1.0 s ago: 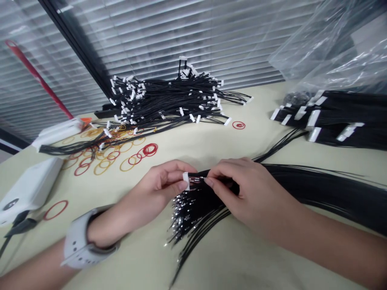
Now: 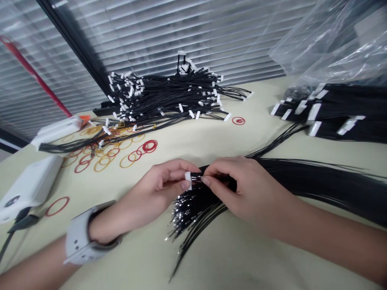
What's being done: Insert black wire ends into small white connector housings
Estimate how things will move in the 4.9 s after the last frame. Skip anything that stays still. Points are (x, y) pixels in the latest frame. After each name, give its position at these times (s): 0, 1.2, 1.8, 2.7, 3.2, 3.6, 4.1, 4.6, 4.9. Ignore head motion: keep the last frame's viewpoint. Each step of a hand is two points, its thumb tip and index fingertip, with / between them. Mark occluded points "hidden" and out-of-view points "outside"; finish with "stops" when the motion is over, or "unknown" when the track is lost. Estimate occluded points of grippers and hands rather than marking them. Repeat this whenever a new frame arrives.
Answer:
left hand: (194, 181)/(201, 172) (198, 183)/(206, 171) (197, 183)/(202, 181) stops
right hand: (209, 178)/(208, 188) (207, 178)/(206, 187) (212, 175)/(214, 184) (210, 178)/(210, 187) (211, 171)/(204, 177) (209, 176)/(198, 174) (213, 178)/(199, 167) stops

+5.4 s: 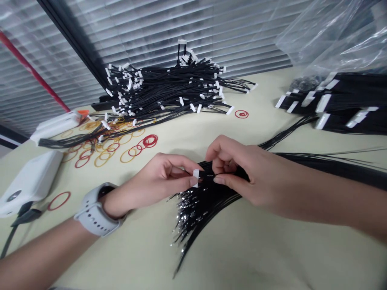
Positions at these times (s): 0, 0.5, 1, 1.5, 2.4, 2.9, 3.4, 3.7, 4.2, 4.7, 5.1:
white connector housing with black wires: (196, 177) (193, 175) (193, 175) (193, 175) (189, 164) (185, 162) (183, 160) (182, 159) (182, 159) (183, 159) (186, 163)
black wire with metal tip: hidden hidden hidden hidden hidden (210, 174) (212, 162) (214, 158) (214, 162) (206, 158) (206, 160)
left hand: (198, 181)/(204, 177) (197, 178)/(202, 174) (197, 179)/(204, 172) (198, 180)/(204, 175) (193, 167)/(201, 160) (190, 164)/(193, 159) (188, 161)/(190, 157) (187, 159)/(191, 154) (188, 160)/(190, 155) (189, 160)/(190, 155) (193, 164)/(192, 159)
right hand: (222, 174)/(213, 169) (223, 172)/(208, 154) (217, 173)/(209, 151) (214, 177)/(203, 164) (224, 193)/(226, 202) (220, 171)/(216, 177) (220, 161)/(220, 168) (222, 159)/(229, 169) (223, 165)/(234, 178) (219, 157)/(214, 165) (217, 159)/(216, 166)

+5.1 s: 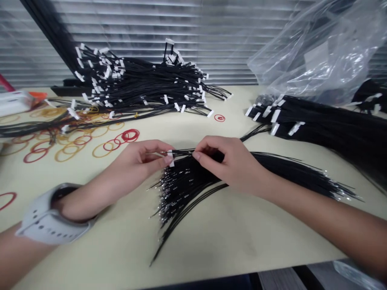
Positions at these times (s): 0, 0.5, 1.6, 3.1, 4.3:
white connector housing with black wires: (171, 158) (169, 156) (169, 157) (171, 161) (178, 169)
black wire with metal tip: (189, 155) (188, 162) (187, 163) (189, 160) (184, 172)
left hand: (177, 159)/(176, 155) (173, 157)/(177, 153) (172, 156)/(177, 152) (176, 161)/(181, 157) (182, 168)/(187, 163)
right hand: (199, 154)/(198, 161) (197, 164)/(197, 170) (197, 163)/(197, 171) (198, 162)/(199, 170) (192, 168)/(190, 174)

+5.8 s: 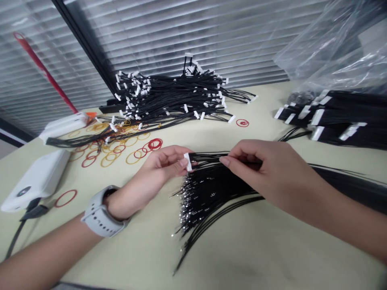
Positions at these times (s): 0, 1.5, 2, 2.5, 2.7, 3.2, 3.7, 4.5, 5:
white connector housing with black wires: (188, 162) (197, 173) (199, 176) (202, 181) (206, 180) (192, 163) (190, 162) (194, 168) (196, 171)
black wire with metal tip: (213, 162) (207, 179) (207, 181) (208, 187) hidden hidden hidden hidden hidden
left hand: (192, 160)/(197, 156) (203, 173)/(208, 169) (203, 174)/(209, 170) (206, 181)/(211, 179) (205, 185)/(216, 185) (198, 164)/(201, 158) (196, 162)/(198, 157) (200, 169)/(205, 164) (200, 171)/(205, 167)
right hand: (225, 160)/(238, 172) (217, 178)/(206, 170) (215, 180)/(209, 165) (211, 187)/(203, 180) (212, 194)/(202, 196) (215, 183)/(215, 184) (219, 176)/(216, 181) (218, 175)/(214, 181) (217, 178)/(211, 186)

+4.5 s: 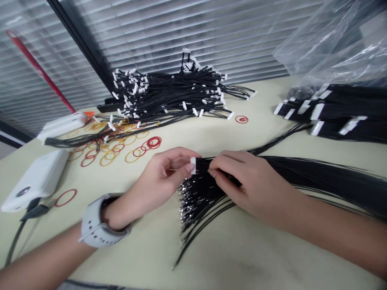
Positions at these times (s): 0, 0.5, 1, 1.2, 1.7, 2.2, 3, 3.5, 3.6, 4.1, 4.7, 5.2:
white connector housing with black wires: (193, 165) (194, 168) (193, 170) (194, 170) (195, 170) (196, 168) (190, 176) (189, 164) (188, 166) (188, 168) (186, 166) (186, 162)
black wire with metal tip: hidden hidden hidden hidden hidden hidden hidden hidden hidden (200, 192) (208, 169) (210, 164)
left hand: (198, 166)/(203, 162) (199, 168)/(204, 164) (198, 168)/(203, 166) (199, 168)/(204, 166) (202, 170)/(205, 167) (200, 169)/(206, 162) (187, 180)/(207, 172) (197, 165)/(195, 173) (196, 162)/(194, 172) (195, 168)/(199, 172) (194, 165)/(199, 168) (193, 163)/(197, 167)
right hand: (216, 172)/(213, 178) (216, 174)/(210, 182) (217, 179)/(217, 186) (215, 179)/(215, 185) (213, 178)/(213, 183) (211, 177)/(210, 180) (222, 205)/(204, 205) (224, 199)/(216, 204) (222, 195)/(216, 199) (212, 187)/(209, 196) (218, 170)/(217, 180) (220, 165)/(219, 172)

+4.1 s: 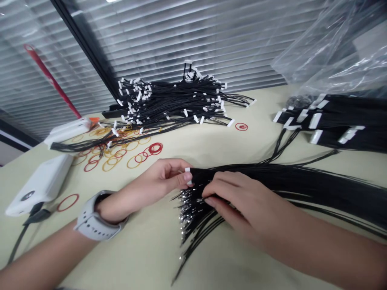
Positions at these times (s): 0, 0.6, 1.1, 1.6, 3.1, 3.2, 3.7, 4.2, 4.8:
black wire with metal tip: (200, 200) (208, 177) (210, 172) (211, 171) (210, 173) (210, 173) (209, 175) (206, 178) (206, 179)
left hand: (195, 176)/(199, 179) (194, 172)/(199, 175) (193, 170)/(197, 174) (194, 170)/(199, 175) (194, 175)/(199, 178) (194, 176)/(200, 179) (194, 177)/(198, 181) (197, 181)/(199, 187) (198, 182)/(205, 185)
right hand: (212, 195)/(209, 203) (218, 178)/(217, 188) (219, 173)/(219, 180) (219, 174)/(220, 182) (221, 177)/(223, 186) (220, 176)/(222, 186) (220, 177)/(220, 186) (216, 179)/(215, 187) (215, 182)/(214, 189)

